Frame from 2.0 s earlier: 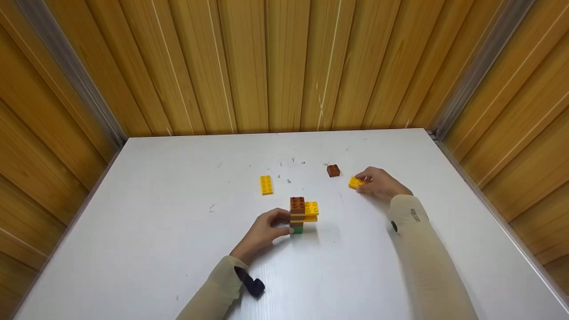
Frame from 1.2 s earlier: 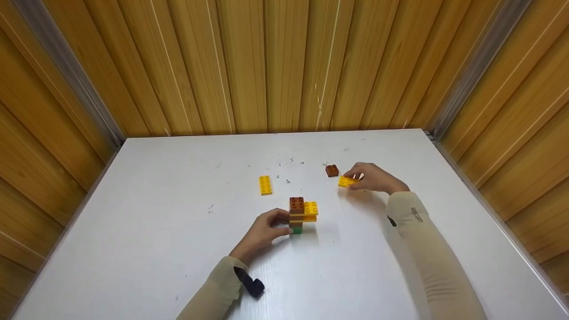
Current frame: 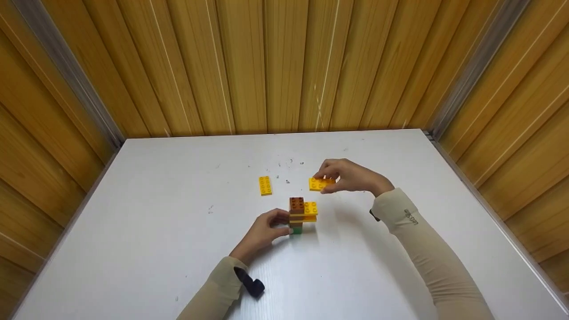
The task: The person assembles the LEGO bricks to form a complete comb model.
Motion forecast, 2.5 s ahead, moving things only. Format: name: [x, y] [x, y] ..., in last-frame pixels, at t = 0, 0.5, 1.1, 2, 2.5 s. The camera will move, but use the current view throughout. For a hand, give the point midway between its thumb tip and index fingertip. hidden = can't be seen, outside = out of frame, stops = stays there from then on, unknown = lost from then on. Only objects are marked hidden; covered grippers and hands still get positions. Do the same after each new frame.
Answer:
yellow flat LEGO plate: [321, 184] [310, 190] [304, 199] stops
right hand: [323, 190] [312, 197] [305, 204] stops

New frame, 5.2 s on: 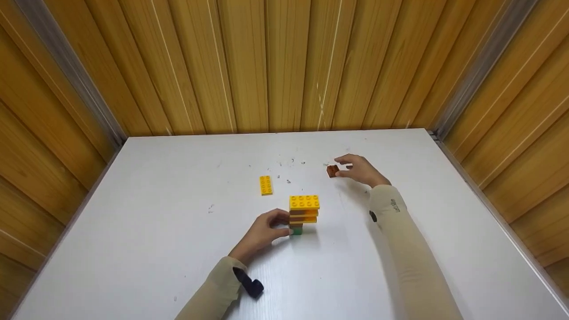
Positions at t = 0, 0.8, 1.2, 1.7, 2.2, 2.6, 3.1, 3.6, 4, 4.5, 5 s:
brown square LEGO brick: [333, 171] [333, 171] [334, 176] [333, 181] [331, 183] [330, 183] [328, 180] [324, 179] [318, 179] [309, 181] [300, 189]
right hand: [340, 169] [339, 173] [337, 178] [335, 185] [333, 187] [332, 186] [328, 185] [325, 185] [319, 185] [310, 187] [302, 195]

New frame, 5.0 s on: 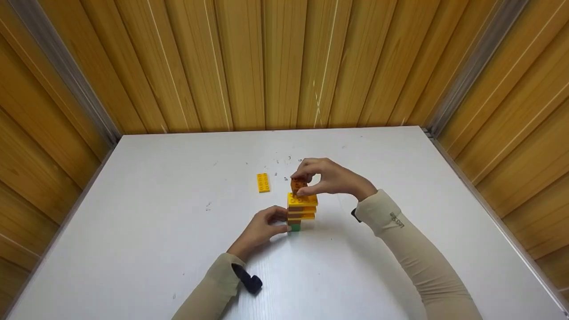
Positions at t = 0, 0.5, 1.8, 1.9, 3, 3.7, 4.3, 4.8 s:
left hand: [295, 223] [294, 224] [295, 224] [295, 224] [295, 224] [295, 224] [269, 197] [265, 189]
right hand: [301, 191] [298, 198] [301, 200] [301, 200] [301, 201] [302, 202] [306, 204] [307, 204]

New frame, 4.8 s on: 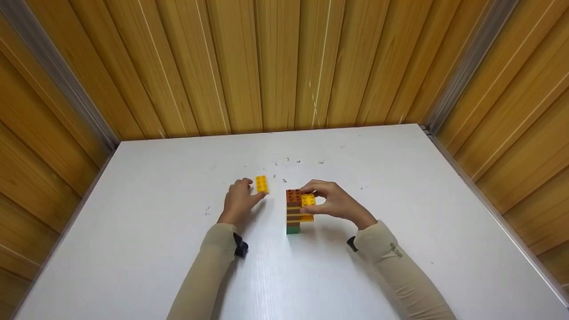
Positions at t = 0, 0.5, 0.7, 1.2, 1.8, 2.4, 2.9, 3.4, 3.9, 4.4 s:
yellow flat LEGO plate: [262, 184] [262, 184] [262, 184] [263, 183] [262, 182] [272, 170] [292, 174] [303, 190] stops
left hand: [264, 191] [268, 189] [267, 190] [264, 191] [262, 189] [270, 177] [288, 180] [300, 194] stops

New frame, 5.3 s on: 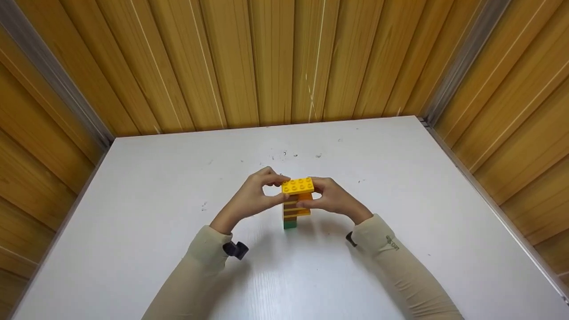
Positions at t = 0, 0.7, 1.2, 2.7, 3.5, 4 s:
yellow flat LEGO plate: [299, 199] [299, 199] [299, 199] [299, 199] [292, 171] [290, 166]
brown square LEGO brick: [291, 197] [291, 197] [291, 197] [292, 198] [285, 166] [285, 161]
yellow flat LEGO plate: [297, 186] [297, 186] [298, 187] [298, 187] [290, 158] [289, 156]
green, brown and yellow LEGO stack: [292, 215] [292, 215] [292, 215] [294, 215] [292, 197] [289, 189]
left hand: [295, 192] [298, 192] [298, 193] [291, 204] [287, 180] [286, 177]
right hand: [299, 199] [300, 199] [299, 200] [309, 202] [305, 181] [302, 177]

